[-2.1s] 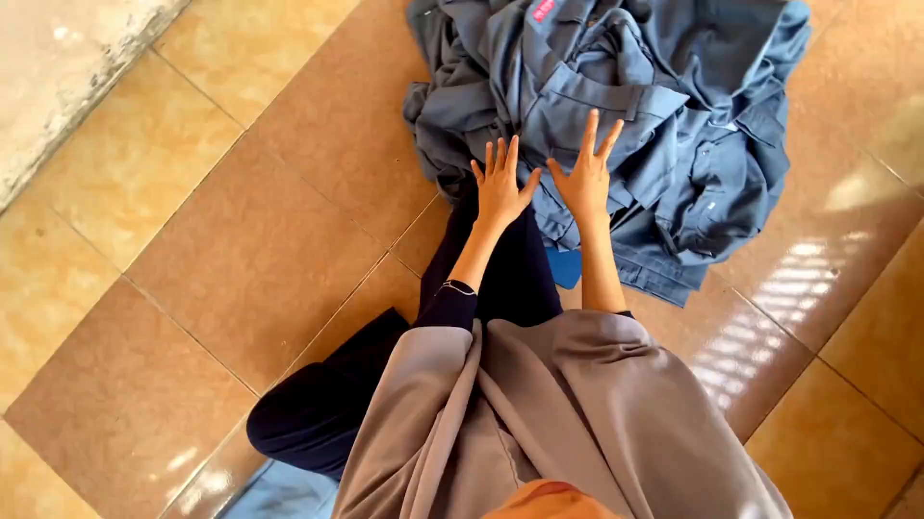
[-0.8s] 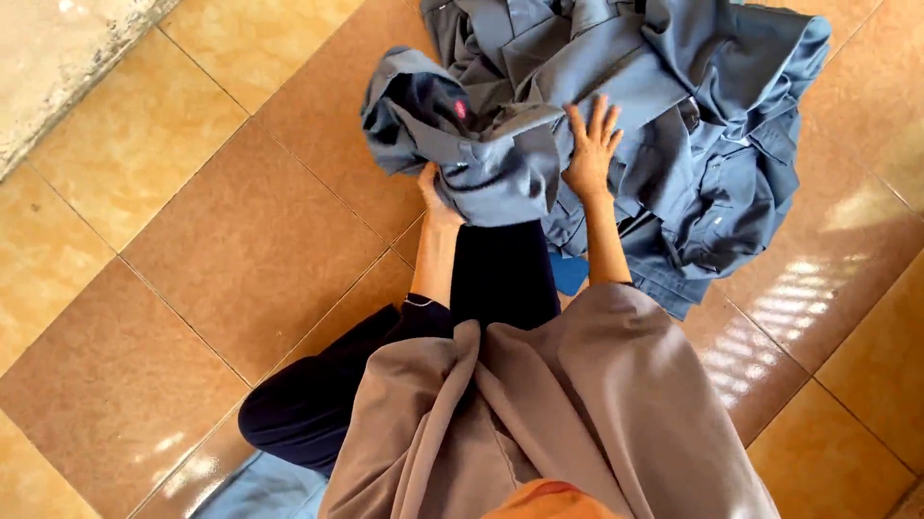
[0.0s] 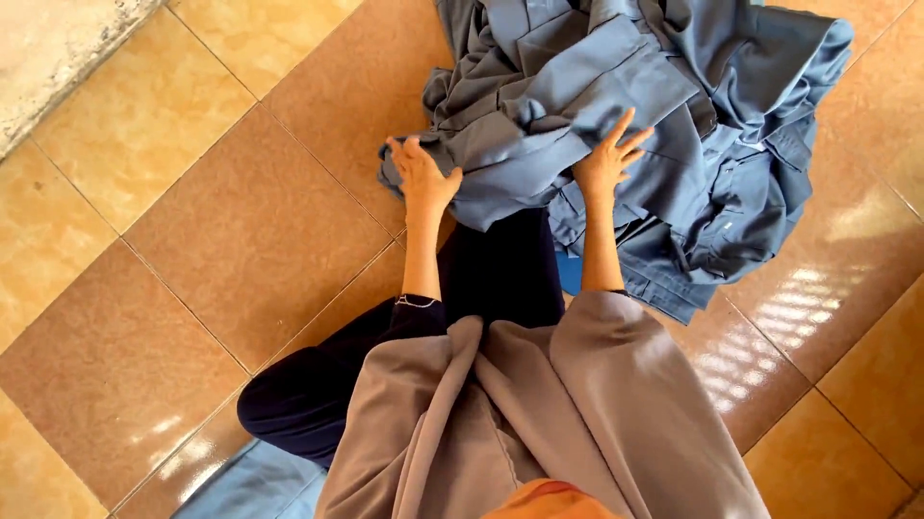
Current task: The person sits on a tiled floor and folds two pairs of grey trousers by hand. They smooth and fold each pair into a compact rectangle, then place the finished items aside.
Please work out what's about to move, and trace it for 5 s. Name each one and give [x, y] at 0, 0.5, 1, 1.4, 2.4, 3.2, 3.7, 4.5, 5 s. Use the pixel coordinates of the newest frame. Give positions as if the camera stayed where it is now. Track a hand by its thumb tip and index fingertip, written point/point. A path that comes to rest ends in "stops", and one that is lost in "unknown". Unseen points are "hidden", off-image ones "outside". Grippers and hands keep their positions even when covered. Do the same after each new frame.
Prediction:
grey trousers: [523, 137] [514, 137] [487, 111] [321, 154] [310, 236] [296, 236] [289, 248] [322, 226] [331, 240]
left hand: [457, 170]/[416, 139] [476, 169]/[474, 136] [442, 156]/[422, 128] [279, 225]/[244, 217] [295, 283]/[299, 293] [252, 294]/[254, 295] [205, 297]/[165, 326] [276, 331]/[242, 313] [285, 333]/[268, 300]
right hand: [585, 166]/[631, 110] [558, 158]/[572, 148] [518, 144]/[523, 125] [392, 163]/[384, 145] [393, 232]/[378, 208] [395, 195]/[411, 163] [385, 235]/[345, 217] [260, 270]/[236, 232] [295, 264]/[325, 247]

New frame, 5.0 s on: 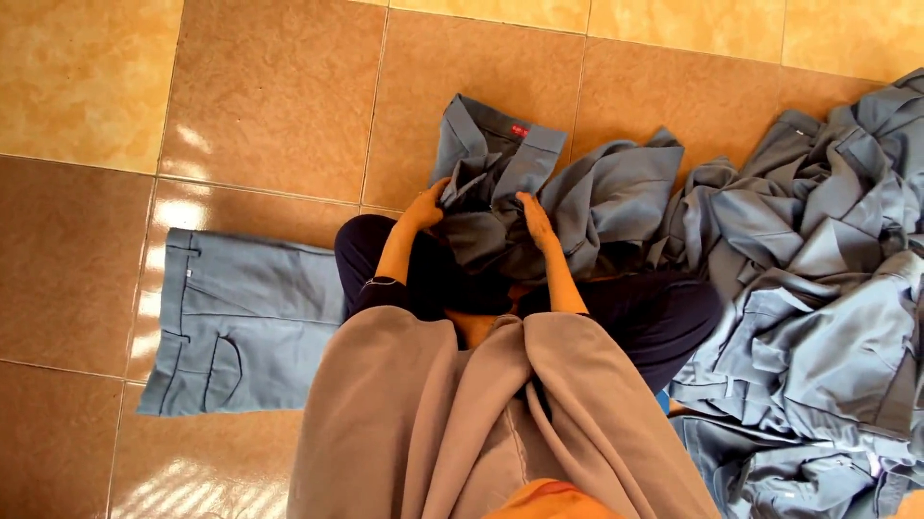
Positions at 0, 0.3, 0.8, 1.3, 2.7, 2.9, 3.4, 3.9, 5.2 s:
grey trousers: [549, 195] [529, 202] [527, 204] [551, 208] [474, 163] [470, 160] [494, 161] [584, 81] [530, 142]
left hand: [436, 213]/[450, 177] [440, 198]/[450, 167] [433, 141]/[435, 156] [453, 132]/[445, 159] [338, 73]/[325, 57] [315, 76]/[312, 63] [362, 86]/[359, 78] [361, 88]/[354, 63] [494, 199]/[493, 198]
right hand: [515, 184]/[529, 190] [535, 175]/[538, 180] [541, 148]/[530, 124] [481, 183]/[460, 160] [539, 194]/[548, 195] [573, 185]/[581, 186] [607, 199]/[607, 192] [769, 163]/[765, 155] [559, 212]/[560, 209]

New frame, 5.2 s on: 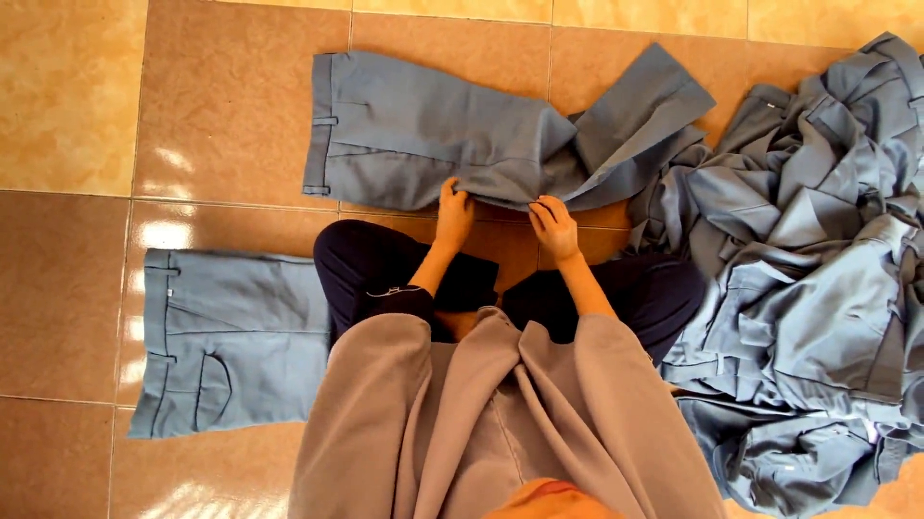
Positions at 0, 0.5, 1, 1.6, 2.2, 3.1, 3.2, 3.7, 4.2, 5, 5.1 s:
grey trousers: [498, 141] [475, 127] [434, 129] [383, 117] [405, 147] [451, 123] [447, 128] [450, 134] [413, 129] [387, 129] [386, 129]
left hand: [469, 201]/[467, 199] [423, 143]/[423, 143] [408, 119]/[402, 127] [296, 86]/[289, 80] [286, 101]/[301, 116] [381, 151]/[361, 170] [379, 154]/[358, 173] [449, 207]/[428, 161] [389, 182]/[366, 155] [406, 179]/[403, 178] [402, 180]/[399, 180]
right hand: [531, 208]/[532, 206] [532, 211]/[535, 207] [485, 248]/[489, 225] [539, 209]/[539, 201] [635, 185]/[626, 170] [620, 191]/[616, 185] [607, 199]/[604, 195] [595, 202]/[591, 201] [578, 199]/[583, 190] [605, 186]/[603, 183] [602, 188]/[600, 185]

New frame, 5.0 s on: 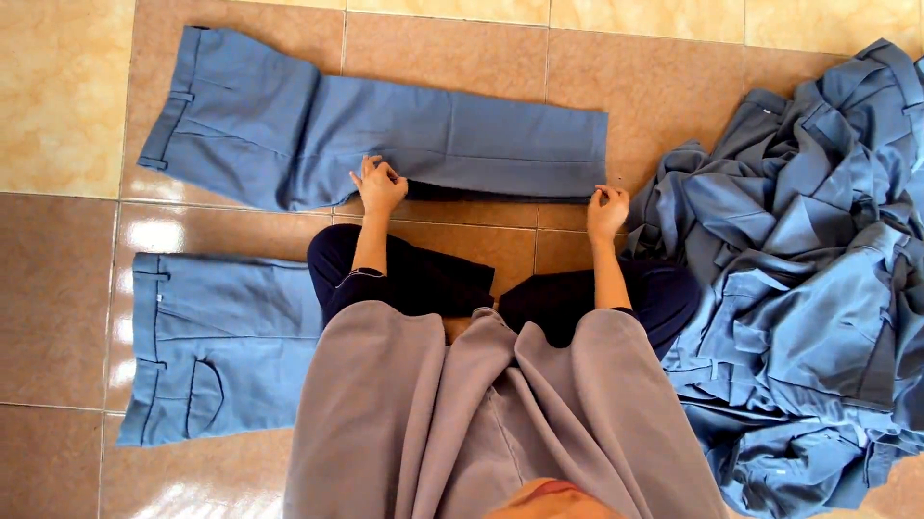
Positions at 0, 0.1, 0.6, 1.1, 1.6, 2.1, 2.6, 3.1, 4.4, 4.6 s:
grey trousers: [378, 133] [377, 133] [374, 134] [388, 140] [378, 135] [398, 136] [409, 136] [385, 136] [367, 135] [380, 136]
left hand: [398, 183]/[395, 183] [393, 184]/[390, 184] [398, 196]/[395, 192] [407, 186]/[387, 161] [421, 188]/[388, 157] [431, 199]/[403, 181] [429, 177]/[418, 180] [438, 172]/[437, 181] [373, 178]/[361, 169] [391, 177]/[378, 168]
right hand: [598, 191]/[596, 188] [595, 193]/[593, 190] [576, 198]/[599, 191] [620, 185]/[629, 194] [547, 203]/[541, 187] [572, 200]/[571, 180] [560, 188]/[563, 172] [471, 191]/[475, 182] [513, 191]/[520, 188] [532, 184]/[539, 185]

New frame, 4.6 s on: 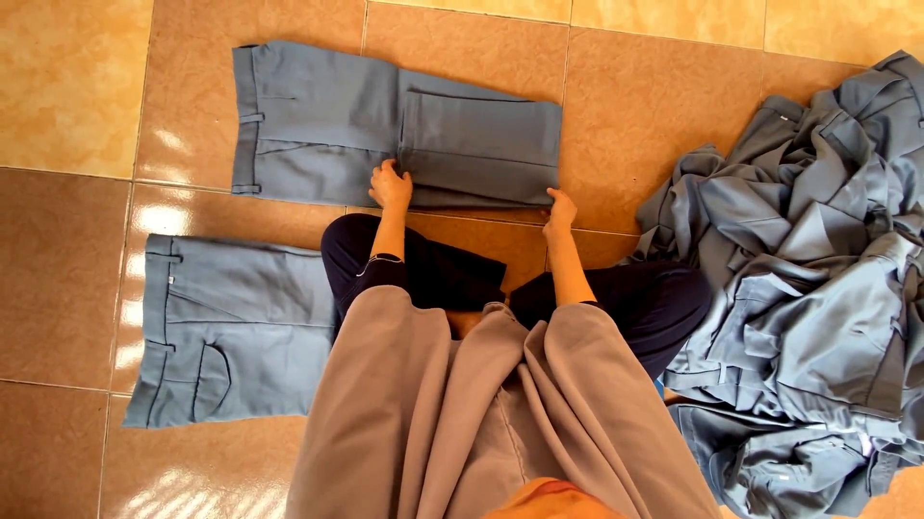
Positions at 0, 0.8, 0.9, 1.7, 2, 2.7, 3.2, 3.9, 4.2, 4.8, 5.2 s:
grey trousers: [397, 133] [489, 146] [518, 154] [511, 157] [522, 156] [486, 149] [476, 148] [498, 140] [502, 144] [500, 152] [499, 156]
left hand: [406, 174]/[393, 164] [428, 169]/[409, 150] [437, 176]/[410, 149] [421, 176]/[397, 155] [430, 171]/[416, 156] [442, 158]/[433, 157] [405, 163]/[388, 147] [455, 193]/[438, 144] [458, 194]/[444, 183] [482, 209]/[459, 197] [474, 209]/[447, 199]
right hand: [547, 187]/[553, 188] [655, 172]/[665, 167] [679, 173]/[688, 168] [580, 213]/[574, 194] [587, 203]/[584, 184] [432, 204]/[427, 182] [517, 186]/[520, 167] [500, 230]/[508, 230] [561, 199]/[576, 183] [547, 210]/[563, 198] [544, 216]/[552, 213]

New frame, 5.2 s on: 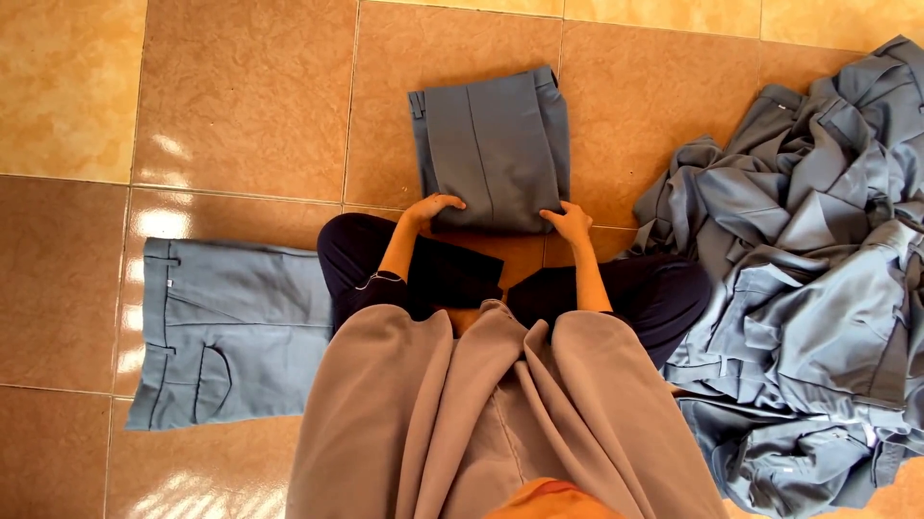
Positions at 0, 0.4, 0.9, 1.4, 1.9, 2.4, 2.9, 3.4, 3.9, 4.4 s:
grey trousers: [491, 151] [487, 156] [487, 158] [490, 157] [490, 159] [489, 162] [579, 107] [525, 136] [524, 137] [502, 146]
left hand: [466, 205]/[440, 196] [461, 212]/[443, 210] [459, 224]/[435, 209] [457, 225]/[438, 213] [458, 220]/[439, 214] [503, 213]/[478, 177] [530, 144]/[543, 153] [474, 168]/[460, 176] [468, 179]/[456, 170] [438, 178]/[427, 175]
right hand: [537, 211]/[545, 208] [536, 213]/[544, 210] [526, 215]/[542, 210] [531, 216]/[537, 208] [534, 211]/[550, 205] [533, 211]/[557, 187] [531, 157]/[536, 118] [464, 220]/[465, 192] [568, 198]/[596, 181] [564, 189]/[571, 183]

